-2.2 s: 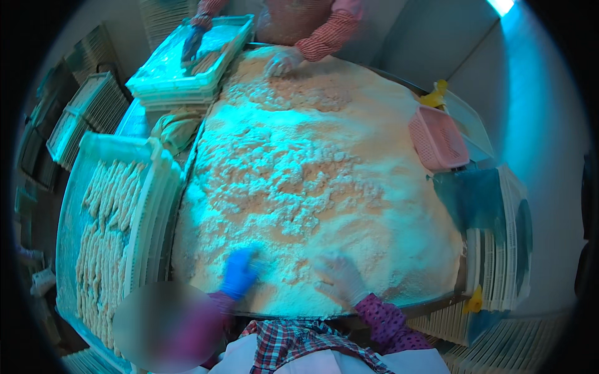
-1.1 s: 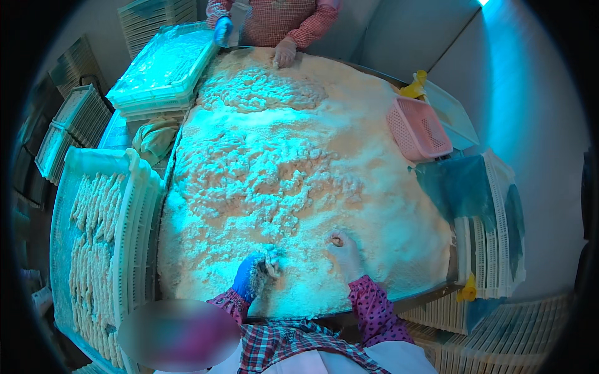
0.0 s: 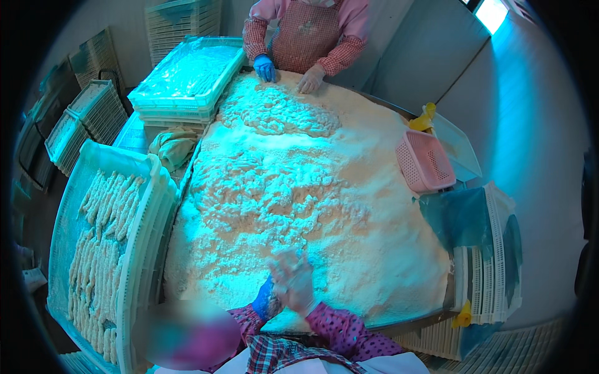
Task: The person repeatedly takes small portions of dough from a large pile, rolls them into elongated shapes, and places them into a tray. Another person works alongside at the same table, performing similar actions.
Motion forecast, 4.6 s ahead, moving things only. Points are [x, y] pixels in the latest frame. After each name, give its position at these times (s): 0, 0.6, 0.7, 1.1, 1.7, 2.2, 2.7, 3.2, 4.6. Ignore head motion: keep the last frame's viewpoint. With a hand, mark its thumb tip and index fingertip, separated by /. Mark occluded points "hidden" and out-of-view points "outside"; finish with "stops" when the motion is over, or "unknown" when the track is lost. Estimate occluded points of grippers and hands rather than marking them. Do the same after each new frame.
bunch of floured dough strips: [278, 290] [209, 276] [201, 273] [154, 257] hidden hidden hidden hidden hidden
bunch of floured dough strips: hidden hidden hidden hidden hidden [316, 281] [272, 280] [284, 301] [87, 202]
left hand: [278, 281]/[279, 266] [270, 270]/[280, 260] [261, 268]/[271, 256] [131, 248]/[146, 241] [62, 287]/[58, 278] [304, 292]/[314, 275] [273, 283]/[281, 272] [291, 285]/[295, 272] [81, 179]/[81, 176]
right hand: [278, 273]/[284, 252] [274, 275]/[273, 249] [261, 284]/[258, 255] [310, 176]/[316, 173] [303, 234]/[302, 229] [323, 285]/[329, 272] [332, 280]/[333, 265] [284, 283]/[288, 263] [334, 198]/[328, 193]

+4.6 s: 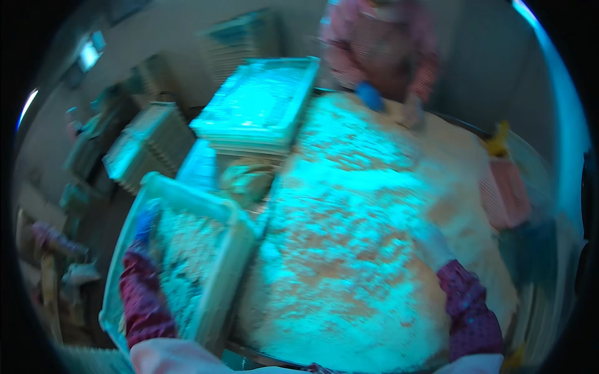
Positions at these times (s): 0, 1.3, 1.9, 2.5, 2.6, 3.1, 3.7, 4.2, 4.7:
bunch of floured dough strips: hidden [343, 322] [362, 331] [273, 288] [184, 264] hidden hidden hidden hidden
bunch of floured dough strips: hidden hidden hidden hidden hidden hidden hidden [366, 334] [356, 325]
left hand: [148, 208]/[148, 204] [352, 325]/[357, 312] [364, 319]/[370, 312] [252, 272]/[281, 267] [159, 252]/[182, 238] [138, 257]/[140, 247] [355, 328]/[358, 314] [366, 335]/[373, 321] [359, 329]/[367, 315]
right hand: [419, 238]/[414, 234] [405, 316]/[411, 302] [361, 326]/[368, 305] [419, 256]/[420, 252] [419, 257]/[420, 252] [421, 258]/[426, 255] [393, 327]/[394, 318] [401, 330]/[405, 316] [429, 313]/[435, 306]

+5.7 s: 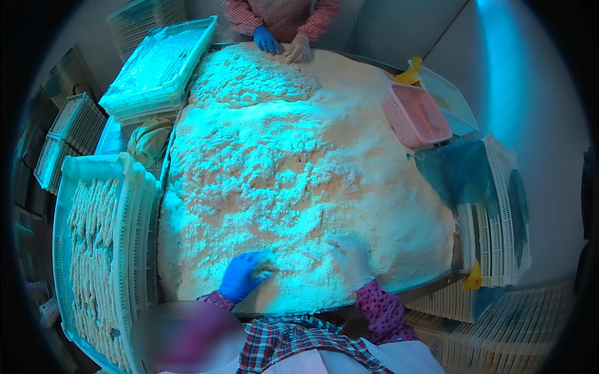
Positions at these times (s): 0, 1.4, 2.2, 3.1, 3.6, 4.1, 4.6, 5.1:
bunch of floured dough strips: [265, 268] [269, 272] [63, 307] hidden hidden hidden hidden hidden
bunch of floured dough strips: hidden hidden hidden hidden hidden [310, 243] [278, 251] [292, 255]
left hand: [268, 272]/[269, 253] [263, 257]/[277, 247] [54, 314]/[56, 299] [155, 263]/[152, 238] [284, 283]/[289, 254] [304, 254]/[315, 237] [271, 238]/[280, 232] [265, 281]/[253, 254]
right hand: [330, 252]/[330, 240] [261, 279]/[262, 240] [333, 183]/[336, 180] [323, 237]/[326, 225] [328, 237]/[331, 223] [335, 231]/[336, 223] [317, 243]/[315, 230] [271, 269]/[266, 239]

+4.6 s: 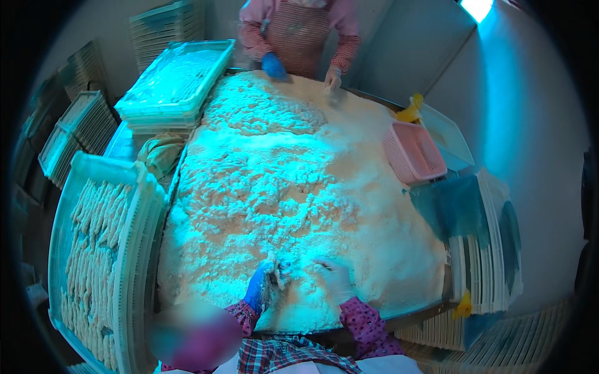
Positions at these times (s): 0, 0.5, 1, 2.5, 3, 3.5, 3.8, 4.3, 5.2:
bunch of floured dough strips: [277, 272] [292, 276] [267, 274] [275, 269] [275, 275] [231, 287] [98, 203] hidden hidden
left hand: [272, 260]/[280, 255] [264, 298]/[255, 272] [255, 271]/[257, 250] [270, 254]/[275, 236] [266, 283]/[276, 256] [214, 267]/[242, 260] [88, 182]/[99, 185] [70, 188]/[70, 180] [292, 303]/[301, 286]
right hand: [314, 269]/[313, 257] [272, 287]/[269, 259] [256, 289]/[254, 259] [287, 291]/[282, 256] [275, 309]/[284, 258] [304, 222]/[313, 204] [313, 214]/[316, 209] [289, 265]/[289, 254] [334, 278]/[335, 269]

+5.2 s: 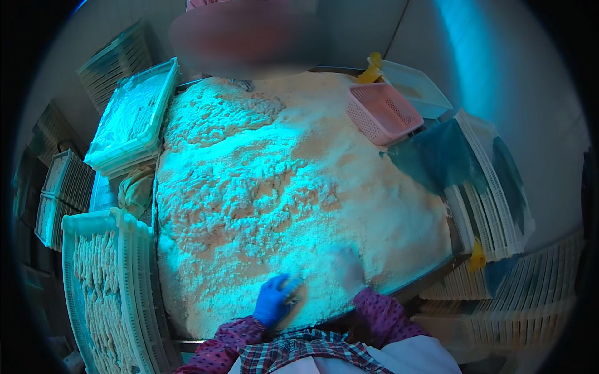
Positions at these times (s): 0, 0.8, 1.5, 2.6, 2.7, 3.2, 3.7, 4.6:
bunch of floured dough strips: [293, 295] [252, 289] [256, 290] [249, 288] [247, 290] [235, 288] [270, 280] [288, 261]
left hand: [297, 298]/[300, 279] [250, 294]/[255, 284] [248, 275]/[258, 270] [231, 275]/[247, 268] [231, 275]/[245, 269] [215, 278]/[230, 265] [263, 283]/[265, 254] [295, 265]/[294, 246]
right hand: [332, 263]/[330, 253] [314, 262]/[307, 256] [294, 285]/[282, 276] [294, 269]/[296, 249] [300, 270]/[299, 253] [281, 291]/[273, 283] [265, 310]/[263, 267] [315, 276]/[323, 235]

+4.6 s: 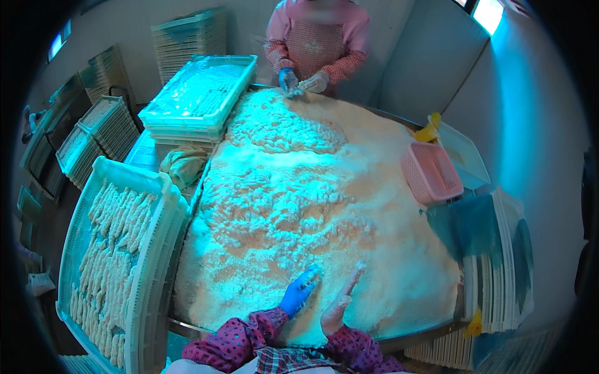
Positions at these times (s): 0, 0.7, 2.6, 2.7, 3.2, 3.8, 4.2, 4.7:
bunch of floured dough strips: hidden hidden hidden [265, 277] [309, 272] [274, 282] [271, 292] [272, 294]
left hand: [320, 287]/[323, 271] [313, 297]/[312, 265] [277, 307]/[277, 290] [261, 277]/[259, 265] [317, 273]/[313, 260] [275, 286]/[276, 277] [273, 299]/[274, 284] [270, 278]/[280, 282]
right hand: [344, 302]/[358, 268] [310, 312]/[318, 279] [320, 276]/[323, 268] [309, 273]/[306, 272] [361, 255]/[363, 251] [322, 288]/[321, 278] [340, 293]/[341, 283] [326, 300]/[322, 290]

